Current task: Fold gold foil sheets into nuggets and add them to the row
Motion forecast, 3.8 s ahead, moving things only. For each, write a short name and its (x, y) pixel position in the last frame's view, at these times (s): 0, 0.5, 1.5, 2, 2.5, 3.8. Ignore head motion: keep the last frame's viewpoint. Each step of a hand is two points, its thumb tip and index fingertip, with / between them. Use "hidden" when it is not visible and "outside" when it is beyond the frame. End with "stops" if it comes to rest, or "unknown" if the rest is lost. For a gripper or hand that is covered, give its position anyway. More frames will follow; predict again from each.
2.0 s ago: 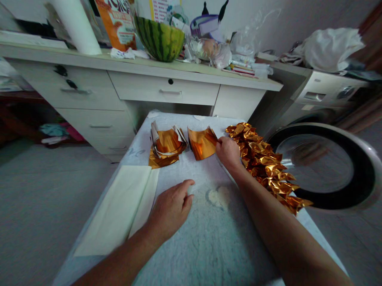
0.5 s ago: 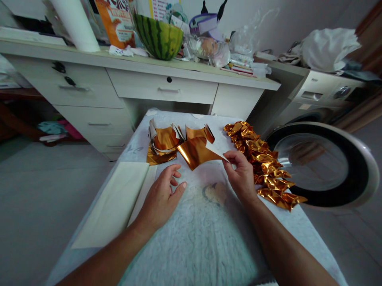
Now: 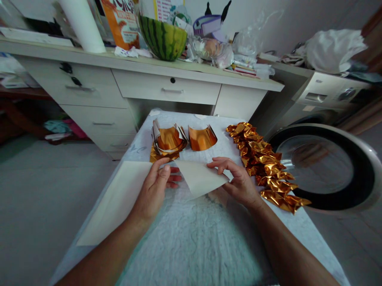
gold foil sheet with white backing: (201, 176) (193, 188) (193, 193) (192, 197) (191, 196) (191, 193)
left hand: (169, 165)/(171, 161) (179, 177)/(176, 165) (184, 186)/(181, 171) unknown
right hand: (217, 180)/(220, 177) (211, 194)/(207, 194) (211, 197)/(200, 193) (208, 206)/(198, 200) (209, 203)/(200, 203) (201, 185)/(205, 186)

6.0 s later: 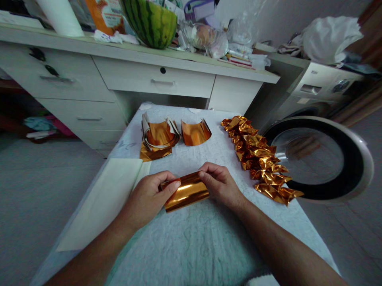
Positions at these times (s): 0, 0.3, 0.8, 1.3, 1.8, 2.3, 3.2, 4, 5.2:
left hand: (180, 183)/(178, 190) (180, 182)/(177, 191) (176, 182)/(176, 187) (173, 185)/(172, 190) (178, 187)/(189, 187) (186, 194)/(188, 192) (187, 231)/(188, 199) (175, 240)/(175, 214) (179, 218)/(180, 207)
right hand: (199, 173)/(200, 179) (199, 173)/(200, 179) (200, 174)/(198, 180) (198, 176)/(201, 182) (198, 176)/(201, 181) (199, 177)/(192, 182) (193, 190)/(192, 182) (175, 203)/(191, 184) (201, 207)/(194, 183)

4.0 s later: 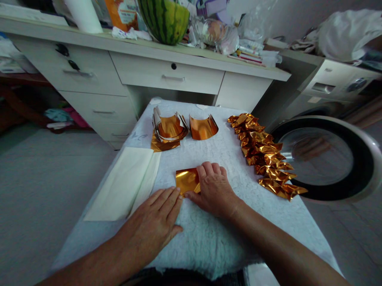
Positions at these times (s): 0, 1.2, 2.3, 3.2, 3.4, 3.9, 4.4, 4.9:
left hand: (182, 223)/(182, 201) (187, 204)/(187, 194) (186, 185)/(185, 192) (181, 181)/(179, 189) (180, 182)/(179, 188) (181, 182)/(177, 187) (180, 182)/(177, 187) (179, 183)/(178, 184)
right hand: (183, 190)/(198, 175) (207, 196)/(200, 174) (204, 184)/(203, 188) (204, 180)/(207, 185) stops

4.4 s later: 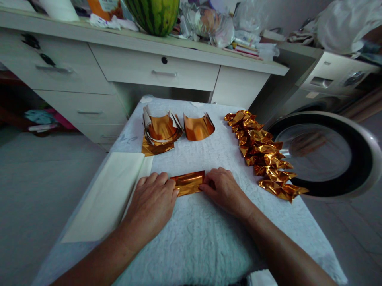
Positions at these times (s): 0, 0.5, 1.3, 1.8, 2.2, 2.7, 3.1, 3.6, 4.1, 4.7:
left hand: (175, 188)/(172, 193) (174, 189)/(173, 190) (178, 197)/(190, 191) (176, 204)/(189, 195) (162, 213)/(179, 200) (162, 211)/(180, 199) (161, 209)/(178, 199) (170, 206)/(175, 209) (179, 195)/(183, 196) (179, 188)/(184, 166)
right hand: (201, 186)/(206, 189) (201, 186)/(207, 187) (202, 185)/(209, 184) (198, 188)/(195, 191) (189, 190)/(194, 188) (185, 191)/(191, 180) (202, 186)/(204, 166) (214, 181)/(211, 165) (201, 185)/(199, 169) (203, 183)/(201, 180)

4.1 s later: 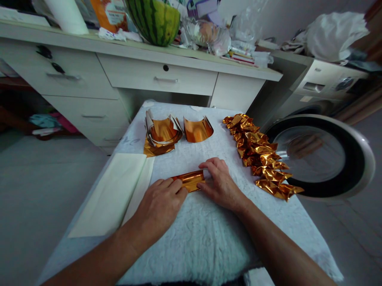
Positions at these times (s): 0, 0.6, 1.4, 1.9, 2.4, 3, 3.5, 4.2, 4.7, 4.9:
gold foil sheet with white backing: (189, 181) (190, 185) (191, 177) (189, 186) (191, 175) (185, 166) (191, 168) (192, 185) (193, 187) (195, 186)
left hand: (179, 194)/(182, 196) (179, 188)/(184, 166) (180, 181)/(181, 173) (180, 175)/(175, 164) (179, 179)/(181, 172) (193, 189)/(186, 188) (183, 176)/(188, 167) (177, 182)/(180, 179) (181, 188)/(193, 188) (182, 191)/(192, 190)
right hand: (200, 185)/(198, 170) (202, 183)/(200, 180) (204, 176)/(205, 178) (205, 176)/(208, 175) (204, 171)/(208, 173) (198, 187)/(190, 177) (213, 166)/(218, 161) (205, 176)/(205, 177) (204, 180)/(202, 179) (218, 188)/(206, 180)

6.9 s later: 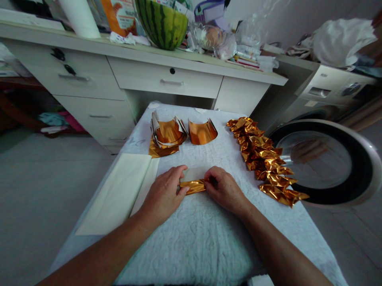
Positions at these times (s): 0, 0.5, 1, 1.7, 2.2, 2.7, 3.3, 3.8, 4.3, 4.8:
left hand: (184, 186)/(187, 170) (184, 186)/(177, 177) (184, 185)/(180, 177) (184, 184)/(180, 178) (183, 183)/(180, 178) (182, 183)/(180, 179) (182, 183)/(180, 176) (182, 183)/(179, 174) (182, 183)/(179, 173) (182, 183)/(179, 171)

